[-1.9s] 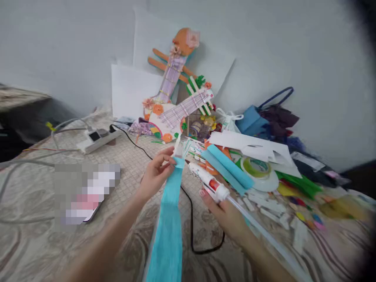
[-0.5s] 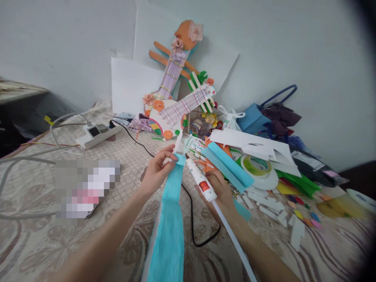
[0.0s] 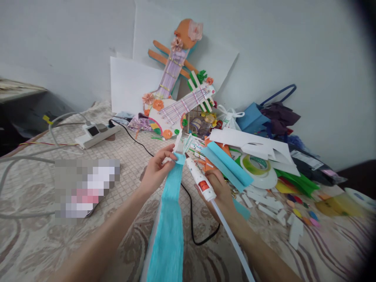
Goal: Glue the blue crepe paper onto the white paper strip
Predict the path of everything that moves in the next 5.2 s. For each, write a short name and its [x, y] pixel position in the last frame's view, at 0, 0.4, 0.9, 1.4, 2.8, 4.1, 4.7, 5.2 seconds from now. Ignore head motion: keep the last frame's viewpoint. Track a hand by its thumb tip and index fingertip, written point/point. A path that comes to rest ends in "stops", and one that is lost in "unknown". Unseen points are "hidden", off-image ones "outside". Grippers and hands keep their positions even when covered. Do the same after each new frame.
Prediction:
white hot glue gun: [201, 180] [201, 180] [200, 180] [200, 180] [195, 173] [197, 169] [200, 174] [206, 177]
right hand: [199, 185]/[201, 186] [199, 185]/[201, 187] [199, 184]/[198, 183] [198, 185]/[200, 186] [193, 179]/[192, 176] [193, 177]/[193, 174] [194, 180]/[195, 179] [203, 184]/[202, 182]

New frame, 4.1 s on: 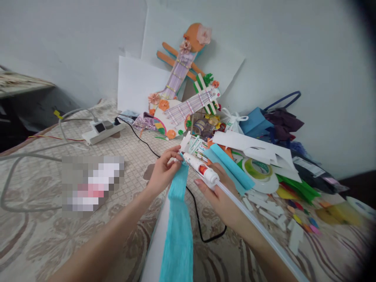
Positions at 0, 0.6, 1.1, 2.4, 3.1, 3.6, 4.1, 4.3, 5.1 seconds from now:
white paper guitar with blue crepe sides: [176, 213] [176, 213] [175, 212] [184, 189] [184, 189] [184, 209] [182, 222] [184, 228] [179, 229]
white hot glue gun: [202, 170] [205, 174] [210, 178] [205, 179] [206, 180] [232, 181] [234, 183] [247, 187] [250, 197]
left hand: [182, 161]/[181, 162] [183, 161]/[181, 162] [182, 161]/[181, 162] [251, 256]/[253, 255] [255, 257]/[245, 255] [191, 158]/[195, 152] [194, 162]/[198, 158] [200, 165]/[199, 156] [193, 188]/[189, 170]
right hand: [198, 177]/[197, 174] [199, 180]/[200, 179] [207, 185]/[206, 182] [208, 186]/[203, 178] [206, 185]/[204, 176] [217, 184]/[214, 181] [220, 186]/[216, 183] [233, 184]/[224, 184] [239, 196]/[226, 189]

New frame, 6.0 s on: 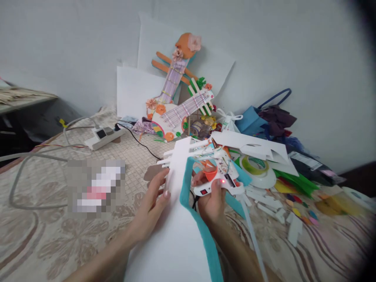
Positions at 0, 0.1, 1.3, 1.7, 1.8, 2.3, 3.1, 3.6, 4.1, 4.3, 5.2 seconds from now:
white paper guitar with blue crepe sides: [176, 223] [178, 219] [171, 205] [172, 205] stops
white hot glue gun: [225, 177] [221, 172] [211, 174] [199, 175] stops
left hand: [169, 189]/[170, 171] [172, 186]/[171, 171] [171, 159]/[176, 157] stops
right hand: [216, 178]/[205, 174] [211, 173]/[198, 175] [201, 180]/[203, 184] [197, 179]/[198, 182] [197, 178]/[198, 183] [198, 176]/[202, 186] [197, 178]/[198, 183] stops

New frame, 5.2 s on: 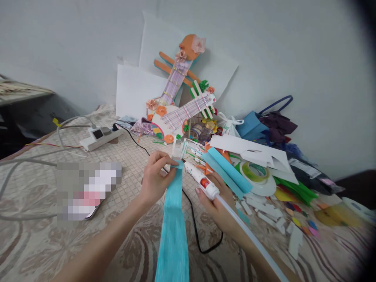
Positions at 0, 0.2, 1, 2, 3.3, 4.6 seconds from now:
white hot glue gun: [201, 181] [203, 180] [198, 178] [196, 170] [196, 172] [224, 172]
right hand: [199, 186]/[200, 189] [200, 186]/[200, 188] [197, 184]/[194, 183] [195, 178]/[194, 180] [194, 179]/[198, 183] [209, 179]/[209, 181]

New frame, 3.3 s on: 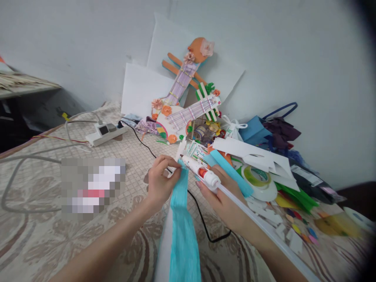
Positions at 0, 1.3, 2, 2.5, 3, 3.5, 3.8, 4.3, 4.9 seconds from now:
white paper guitar with blue crepe sides: [179, 217] [178, 217] [176, 213] [175, 212] [173, 213] stops
white hot glue gun: [201, 172] [229, 174] [193, 167] [193, 176] hidden hidden hidden hidden hidden
left hand: [177, 168]/[179, 170] [177, 167]/[179, 167] [175, 160]/[176, 161] [174, 159]/[176, 159] [175, 157]/[175, 157] [178, 159]/[172, 149] [179, 159]/[173, 150] [179, 160]/[170, 152] [178, 159]/[170, 156]
right hand: [199, 179]/[203, 184] [214, 180]/[214, 182] [189, 169]/[190, 173] [197, 189]/[197, 190] [187, 164]/[191, 161] [185, 162]/[189, 159] [185, 161]/[188, 158] stops

